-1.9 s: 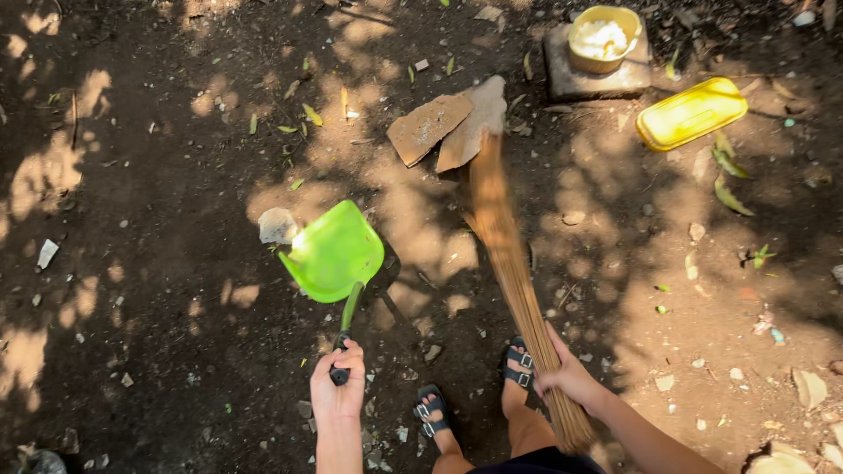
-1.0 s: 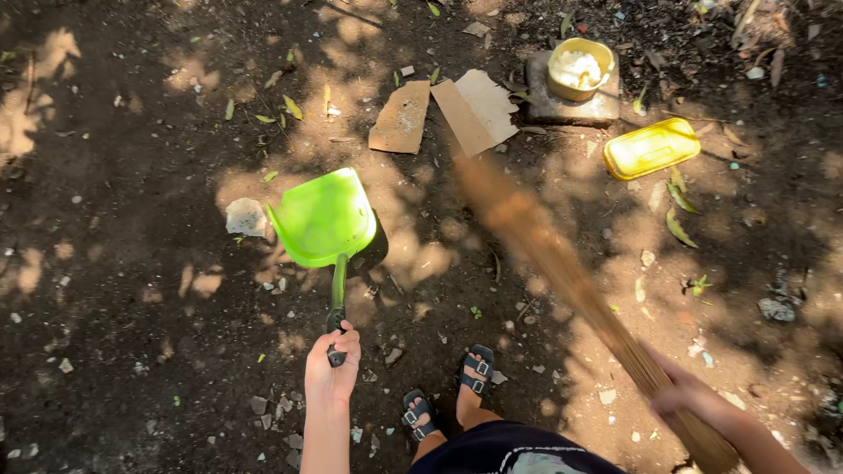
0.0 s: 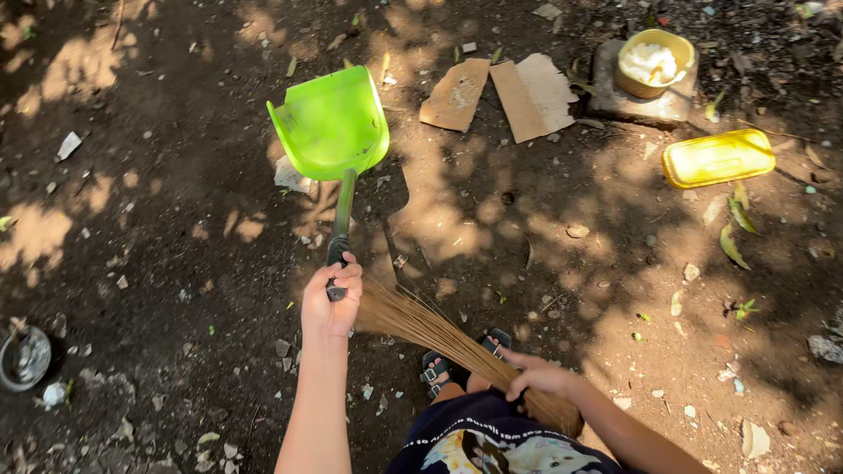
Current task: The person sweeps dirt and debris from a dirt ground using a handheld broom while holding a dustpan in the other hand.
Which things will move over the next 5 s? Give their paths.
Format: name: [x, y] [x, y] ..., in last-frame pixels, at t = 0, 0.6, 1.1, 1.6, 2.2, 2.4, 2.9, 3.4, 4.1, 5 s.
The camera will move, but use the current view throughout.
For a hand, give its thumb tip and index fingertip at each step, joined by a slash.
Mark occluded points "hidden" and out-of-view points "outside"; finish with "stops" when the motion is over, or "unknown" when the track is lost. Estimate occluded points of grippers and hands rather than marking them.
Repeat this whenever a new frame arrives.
green dustpan with long handle: [332, 130] [284, 196] [271, 135] [242, 49] [216, 59] [200, 47] [173, 18] outside outside outside
brown stick broom: [448, 342] [474, 251] [502, 156] [367, 175] [515, 41] [459, 42] [387, 65] [325, 55] [343, 30] [288, 42]
left hand: [336, 268]/[345, 255] [297, 297]/[306, 287] [278, 231]/[287, 225] [246, 158]/[261, 154] [223, 153]/[235, 149] [213, 144]/[225, 141] [190, 110]/[202, 106] [178, 50]/[191, 50] [155, 22]/[170, 23] [157, 7]/[171, 10]
right hand: [515, 400]/[502, 351] [499, 351]/[494, 313] [510, 210]/[509, 216] [409, 246]/[413, 228] [491, 99]/[491, 102] [436, 133]/[434, 136] [405, 109]/[408, 112] [323, 120]/[337, 124] [308, 97]/[314, 111] [308, 102]/[297, 99]

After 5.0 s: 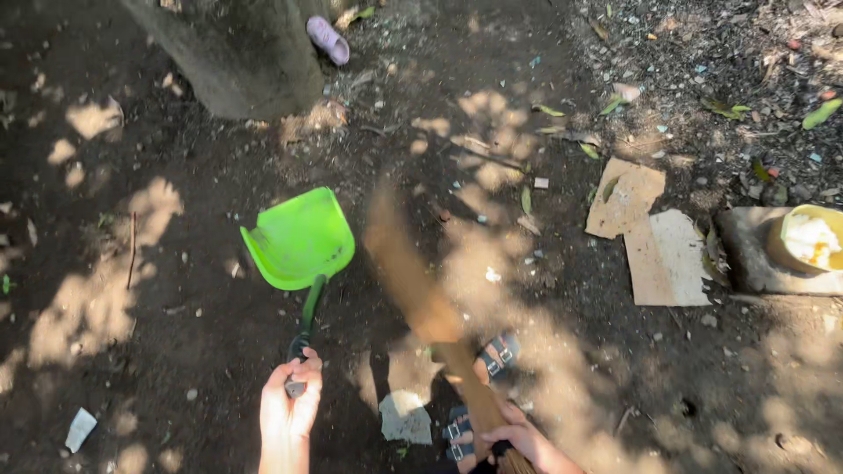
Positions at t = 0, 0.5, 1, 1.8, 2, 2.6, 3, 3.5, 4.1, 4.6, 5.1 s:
green dustpan with long handle: [300, 244] [350, 150] [391, 172] [332, 251] [321, 261] [338, 199] [357, 136] [349, 53] outside outside outside
brown stick broom: [435, 323] [629, 211] [485, 367] [499, 415] [632, 355] [435, 325] [637, 170] [438, 195] [454, 133] [460, 102] [384, 98]
left hand: [294, 363]/[304, 350] [338, 276]/[350, 268] [359, 295]/[370, 285] [310, 386]/[323, 367] [306, 394]/[318, 378] [318, 321]/[329, 311] [334, 243]/[345, 238] [324, 156]/[339, 153] [291, 89]/[307, 91] [280, 49]/[298, 53] [266, 28]/[283, 31]
right hand: [499, 416]/[480, 412] [605, 263]/[610, 261] [560, 447]/[545, 432] outside [658, 436]/[672, 401] [492, 380]/[493, 359] [600, 214]/[607, 214] [487, 240]/[484, 226] [443, 186]/[438, 197] [415, 172]/[449, 166] [357, 135]/[368, 140]

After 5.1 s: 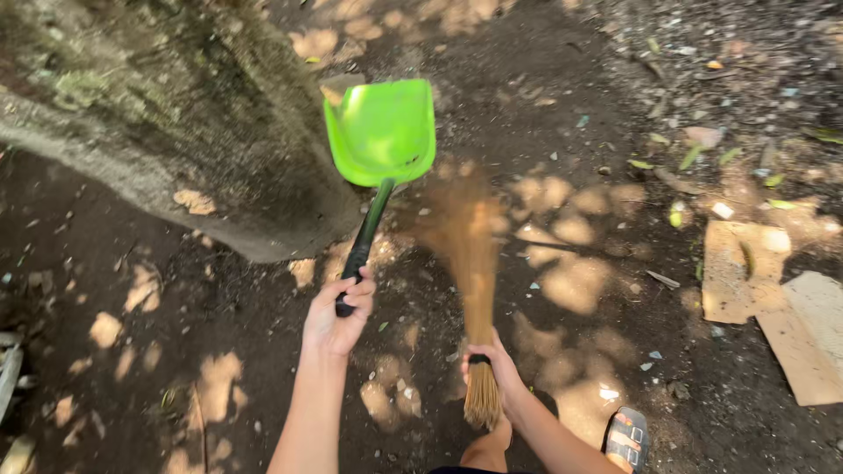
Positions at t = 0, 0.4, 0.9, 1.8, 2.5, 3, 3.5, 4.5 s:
green dustpan with long handle: [382, 137] [368, 138] [354, 142] outside outside outside outside outside
brown stick broom: [476, 283] [413, 291] [478, 267] [509, 182] [747, 108] [747, 128] [774, 359] [795, 297]
left hand: [348, 283]/[362, 269] [343, 283]/[358, 268] [353, 281]/[366, 267] [469, 89]/[480, 88] [477, 9]/[486, 12] outside outside outside
right hand: [464, 350]/[465, 331] [438, 346]/[437, 344] [496, 361]/[510, 315] [552, 237]/[550, 217] [698, 187]/[716, 184] [715, 168]/[762, 174] [662, 324]/[673, 349] [629, 286]/[696, 325]

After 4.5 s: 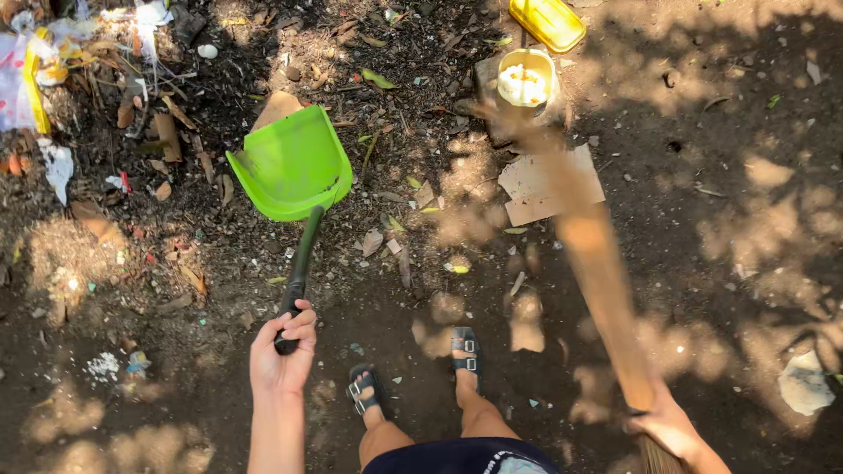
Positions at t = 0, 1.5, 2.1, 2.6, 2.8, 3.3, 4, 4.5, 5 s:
green dustpan with long handle: [292, 169] [194, 198] [202, 156] [260, 137] [305, 124] [411, 103] [517, 47] [481, 78] [445, 88]
brown stick broom: [599, 270] [301, 324] [467, 360] [448, 323] [631, 355] [578, 275] [699, 246] [565, 252] [609, 282]
larger cardboard piece with torn white face: [549, 186] [549, 186] [549, 186] [549, 186] [549, 186] [549, 186] [549, 186] [492, 172] [493, 159]
left hand: [285, 317]/[299, 300] [144, 323]/[175, 306] [152, 299]/[189, 279] [211, 267]/[235, 257] [257, 244]/[279, 234] [376, 233]/[387, 219] [470, 199]/[478, 190] [454, 220]/[461, 211] [407, 227]/[417, 219]
right hand: [627, 422]/[649, 360] [342, 451]/[351, 371] [415, 416]/[420, 412] outside/[495, 406] outside/[649, 446] [585, 352]/[587, 335] [682, 330]/[697, 290] [671, 350]/[642, 291] [580, 373]/[605, 337]

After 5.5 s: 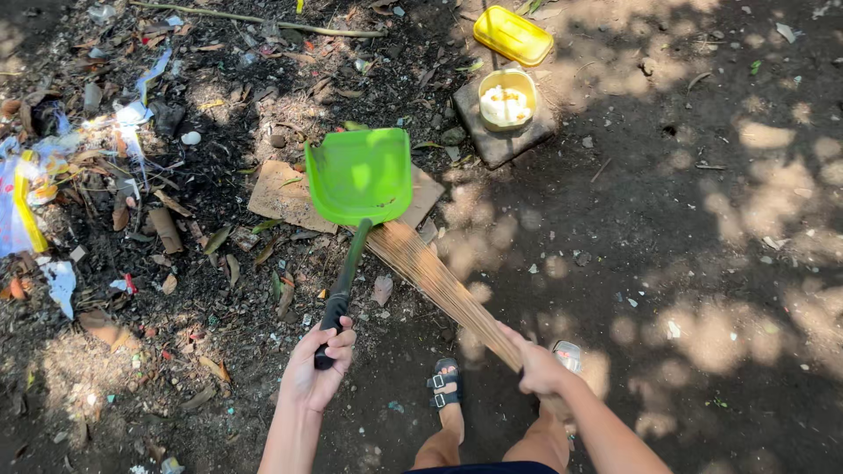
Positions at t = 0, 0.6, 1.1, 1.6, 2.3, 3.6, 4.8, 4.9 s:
green dustpan with long handle: [360, 180] [318, 163] [329, 143] [341, 161] [260, 162] [193, 209] outside outside
brown stick broom: [454, 300] [480, 293] [569, 285] [532, 265] [450, 239] [349, 281] outside outside
larger cardboard piece with torn white face: [412, 201] [370, 214] [370, 214] [370, 214] [370, 214] [336, 196] [366, 141] [366, 141]
left hand: [331, 332]/[341, 314] [313, 329]/[323, 310] [315, 314]/[329, 294] [328, 317]/[340, 302] [282, 353]/[293, 332] [237, 394]/[246, 366] [596, 121]/[604, 113] [594, 111]/[603, 104]
right hand: [525, 392]/[501, 322] [500, 395]/[507, 331] [620, 445]/[632, 362] [569, 358]/[570, 300] [480, 307]/[471, 255] [393, 356]/[378, 289] outside outside

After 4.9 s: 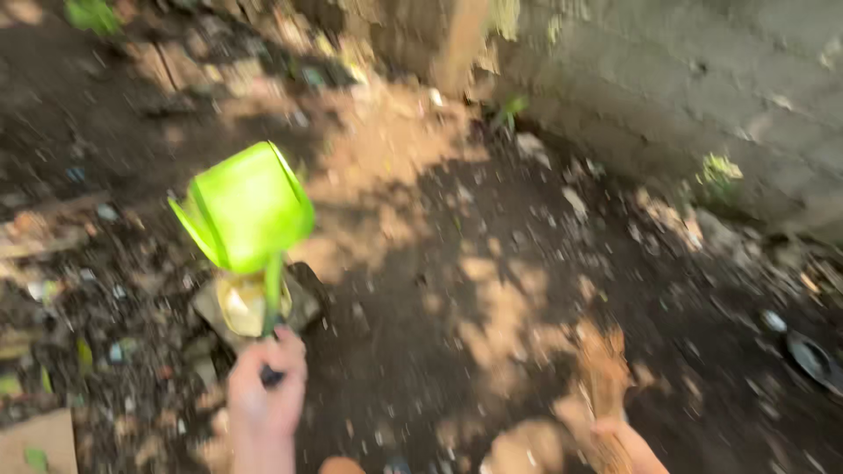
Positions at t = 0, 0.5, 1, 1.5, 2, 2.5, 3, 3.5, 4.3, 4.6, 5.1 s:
green dustpan with long handle: [246, 213] [196, 188] [141, 75] [193, 15] [146, 6] [120, 19] outside [17, 9] [74, 9] [81, 10] [73, 32]
brown stick broom: [605, 395] [396, 267] [419, 201] [335, 190] [348, 155] [277, 115] [263, 133] [261, 99] [224, 61] [292, 93] [238, 90]
left hand: [292, 360]/[301, 345] [196, 310]/[208, 301] [156, 181]/[166, 177] [200, 121]/[208, 121] [207, 114]/[207, 118] [185, 106]/[184, 111] [139, 79]/[138, 87] [133, 93]/[130, 105] [208, 73]/[199, 88] [227, 73]/[211, 84] [241, 92]/[225, 103]
right hand: [583, 403]/[582, 402] [393, 307]/[398, 297] [463, 290]/[466, 255] [352, 228]/[353, 219] [444, 190]/[417, 182] [364, 143]/[329, 119] [319, 164]/[305, 159] [376, 99]/[339, 88] [342, 60]/[311, 56] [356, 72]/[326, 81] [318, 74]/[284, 84]

